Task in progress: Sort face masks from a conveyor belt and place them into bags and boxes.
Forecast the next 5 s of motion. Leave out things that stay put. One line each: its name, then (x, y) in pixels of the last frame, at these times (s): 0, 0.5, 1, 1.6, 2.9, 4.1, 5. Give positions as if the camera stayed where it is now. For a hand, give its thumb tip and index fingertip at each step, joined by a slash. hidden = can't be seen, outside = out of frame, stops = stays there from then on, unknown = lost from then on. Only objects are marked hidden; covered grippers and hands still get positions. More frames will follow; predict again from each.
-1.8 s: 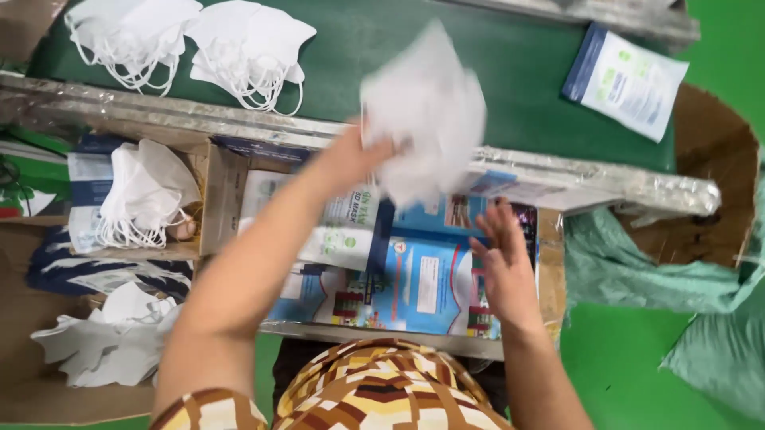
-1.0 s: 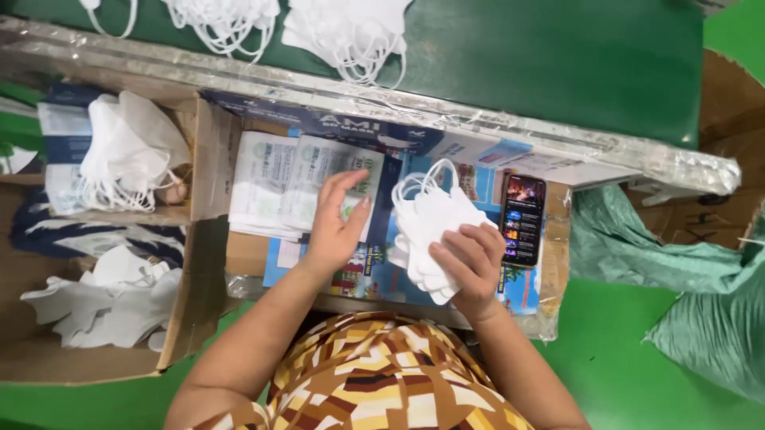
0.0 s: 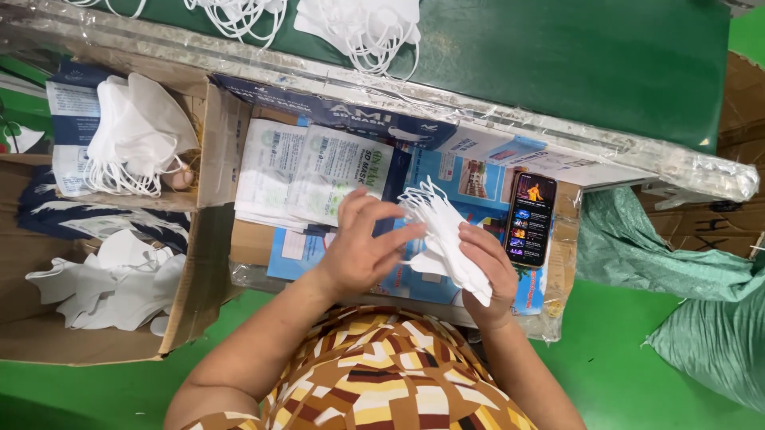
stack of white masks: (448, 241) (436, 227) (437, 256) (441, 224) hidden hidden hidden
white and navy mask pouch: (347, 177) (347, 177) (347, 177) (345, 172) (385, 265) (712, 99) hidden
stack of white masks: (359, 19) (359, 19) (359, 19) (359, 19) (359, 19) (444, 122) (447, 225)
left hand: (396, 245)/(415, 226) (414, 258)/(432, 214) (404, 234)/(426, 207) (391, 188)/(380, 184) (408, 241)/(404, 225) (409, 145)/(414, 121) (429, 236)/(444, 190)
right hand: (454, 258)/(463, 243) (430, 252)/(449, 216) (445, 266)/(441, 248) (456, 241)/(455, 221) (430, 253)/(425, 233) (477, 209)/(500, 157) (438, 233)/(438, 217)

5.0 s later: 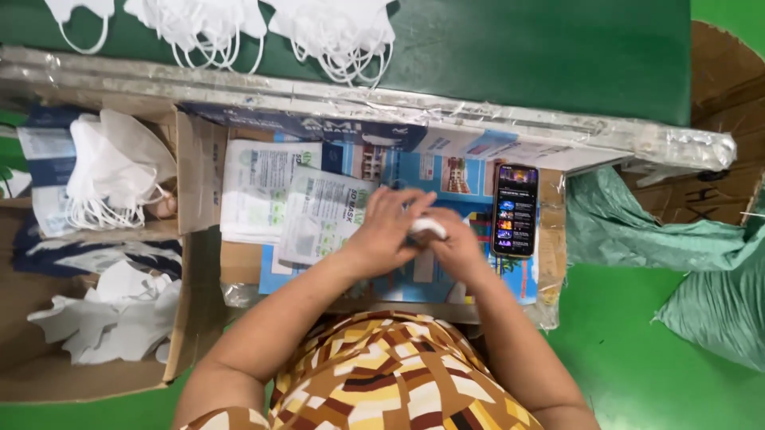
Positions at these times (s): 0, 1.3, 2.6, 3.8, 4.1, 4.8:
white and navy mask pouch: (327, 217) (348, 207) (379, 279) (652, 79) stops
stack of white masks: (332, 26) (332, 26) (332, 26) (406, 220) (405, 229) (403, 219)
left hand: (414, 240)/(422, 194) (404, 233)/(395, 233) (398, 247)/(393, 239) (384, 239)/(386, 168) (389, 240)/(408, 186) (327, 188)/(318, 184)
right hand: (424, 235)/(423, 220) (416, 230)/(416, 225) (415, 250)/(412, 246) (414, 236)/(427, 200) (397, 241)/(401, 209) (431, 238)/(418, 217)

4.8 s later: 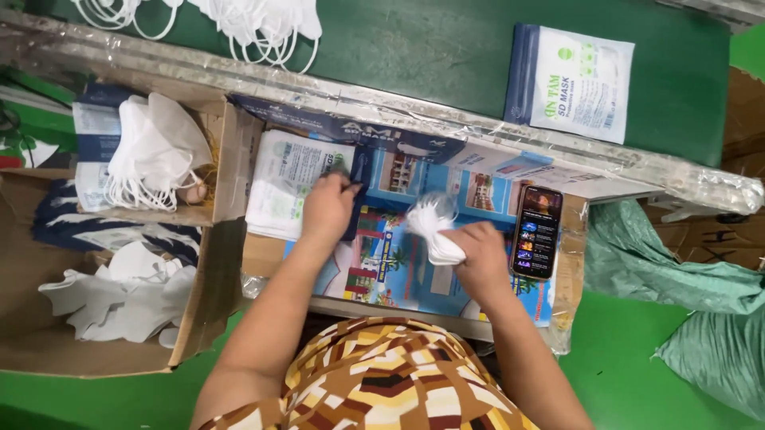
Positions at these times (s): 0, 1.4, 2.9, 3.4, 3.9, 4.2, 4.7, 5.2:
white and navy mask pouch: (299, 182) (405, 279) (672, 73) stops
stack of white masks: (263, 18) (263, 18) (440, 227) (440, 229) (448, 235) (532, 260) (422, 244) (448, 227)
white and navy mask pouch: hidden (325, 185) (325, 185) (325, 185) (325, 185) (345, 181) (388, 184) (411, 242)
left hand: (356, 190)/(347, 186) (423, 255)/(419, 245) (419, 250)/(441, 192) (417, 236)/(434, 199) (420, 233)/(435, 197) (382, 216)/(382, 193) (410, 232)/(399, 220) (421, 230)/(417, 202)
right hand: (454, 253)/(444, 230) (433, 258)/(432, 240) (419, 250)/(449, 205) (425, 249)/(481, 198) (437, 246)/(437, 232) (494, 227)/(486, 225) (426, 251)/(435, 225) (429, 260)/(425, 251)

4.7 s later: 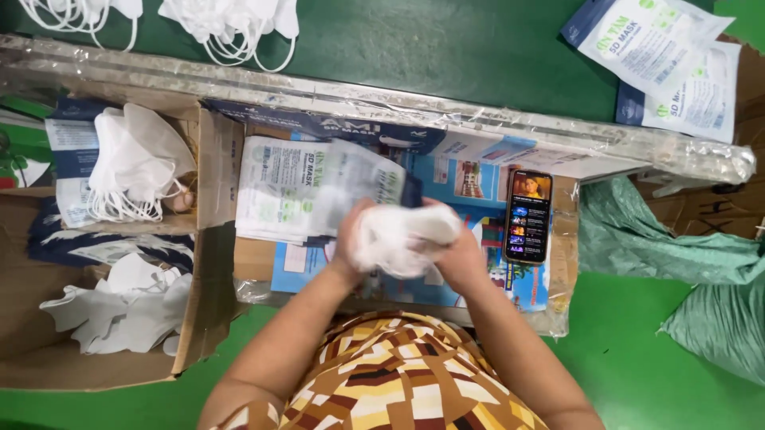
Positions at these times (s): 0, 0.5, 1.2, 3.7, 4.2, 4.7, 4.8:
stack of white masks: (404, 239) (430, 219) hidden hidden hidden hidden hidden
white and navy mask pouch: (365, 182) (393, 238) (401, 247) hidden hidden hidden hidden
left hand: (394, 227)/(383, 216) (403, 224)/(397, 196) (398, 208)/(389, 205) unknown
right hand: (413, 245)/(420, 218) (418, 253)/(413, 245) (417, 261)/(414, 240) unknown

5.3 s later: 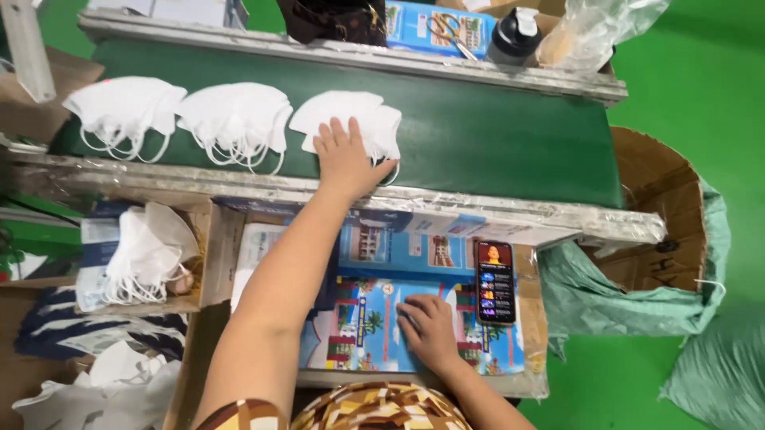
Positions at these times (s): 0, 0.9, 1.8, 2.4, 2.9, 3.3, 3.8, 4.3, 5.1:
stack of white masks: (347, 122) (383, 295) (410, 276) (396, 282) (385, 300) hidden hidden hidden hidden
white and navy mask pouch: (263, 257) (263, 257) (267, 269) (313, 257) (355, 323) (355, 326) (496, 192) hidden hidden
stack of white masks: (235, 117) (235, 117) (235, 117) (235, 117) (235, 117) (235, 117) (235, 117) (396, 189) (454, 347)
left hand: (387, 159)/(348, 115) (360, 319)/(356, 257) (317, 272)/(314, 260) (365, 295)/(355, 295) (368, 301)/(361, 293) (375, 306)/(372, 298) (370, 193)/(352, 160) (377, 217)/(380, 201) (400, 190)/(400, 159)
right hand: (401, 321)/(401, 307) (388, 315)/(398, 275) (410, 296)/(410, 280) (384, 286)/(386, 272) (398, 327)/(385, 320) (387, 309)/(384, 293) (473, 261)/(462, 253) (454, 277)/(461, 248) (474, 336)/(463, 333)

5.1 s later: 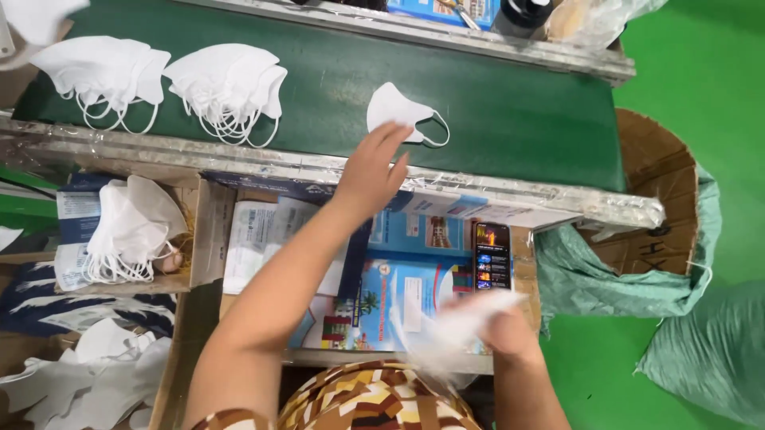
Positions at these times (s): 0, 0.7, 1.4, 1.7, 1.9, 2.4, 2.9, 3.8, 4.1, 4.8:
stack of white masks: (460, 328) (439, 236) (422, 280) (445, 233) (444, 237) (424, 239) (389, 270) (397, 268) hidden hidden
white and navy mask pouch: (320, 245) (320, 245) (296, 238) (305, 239) (314, 237) (314, 235) (317, 230) (361, 307) (360, 302) (482, 161)
left hand: (406, 163)/(407, 130) (376, 246)/(385, 223) (367, 256)/(364, 230) (365, 260)/(355, 241) (358, 255)/(351, 236) (358, 243)/(346, 243) (353, 240)/(345, 240) (378, 269)/(369, 256) (384, 282)/(378, 268) (388, 161)/(368, 118)
right hand: (476, 314)/(465, 311) (458, 247)/(446, 238) (443, 275)/(435, 273) (472, 228)/(454, 225) (472, 229)/(452, 221) (442, 242)/(429, 228) (404, 273)/(400, 254) (395, 292)/(389, 283) (397, 304)/(389, 292) (474, 238)/(460, 224)

